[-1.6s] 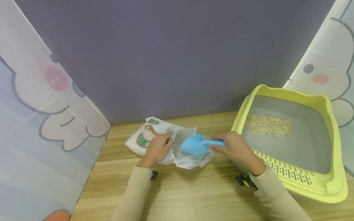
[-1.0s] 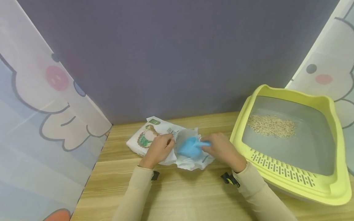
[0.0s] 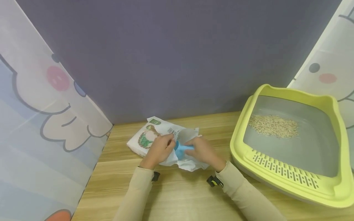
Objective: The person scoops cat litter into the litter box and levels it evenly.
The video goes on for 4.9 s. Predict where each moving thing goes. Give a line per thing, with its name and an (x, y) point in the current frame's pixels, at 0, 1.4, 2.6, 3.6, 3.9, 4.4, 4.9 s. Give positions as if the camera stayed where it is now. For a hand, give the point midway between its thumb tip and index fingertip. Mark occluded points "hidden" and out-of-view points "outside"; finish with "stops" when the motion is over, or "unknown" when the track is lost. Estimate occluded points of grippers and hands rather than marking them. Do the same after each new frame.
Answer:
blue plastic scoop: (181, 149) (179, 147) (181, 148) (182, 147) (183, 147) (184, 145) (188, 142)
right hand: (183, 152) (181, 150) (189, 155) (193, 158) (193, 157) (193, 153) (202, 148)

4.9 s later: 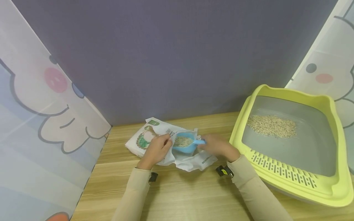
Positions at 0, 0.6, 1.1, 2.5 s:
blue plastic scoop: (187, 142) (192, 140) (197, 137) (213, 115)
right hand: (200, 149) (210, 146) (217, 143) (231, 129)

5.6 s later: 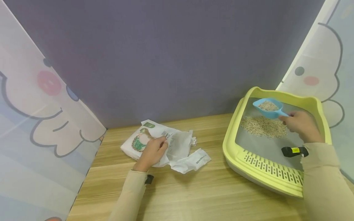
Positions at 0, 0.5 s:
blue plastic scoop: (270, 109) (262, 118)
right hand: (287, 120) (279, 128)

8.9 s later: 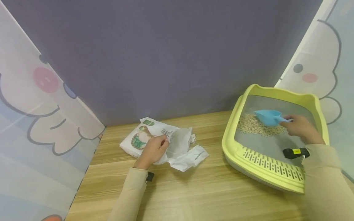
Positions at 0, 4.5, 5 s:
right hand: (287, 120) (279, 122) unknown

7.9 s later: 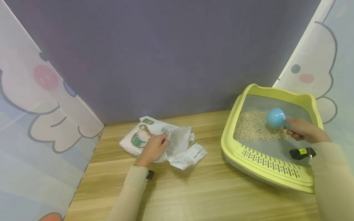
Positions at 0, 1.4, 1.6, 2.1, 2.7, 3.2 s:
blue plastic scoop: hidden (208, 108) (199, 111) (202, 120) (203, 123) (204, 123)
left hand: (164, 144) (164, 144) (165, 144) (165, 144) (171, 147) (174, 155)

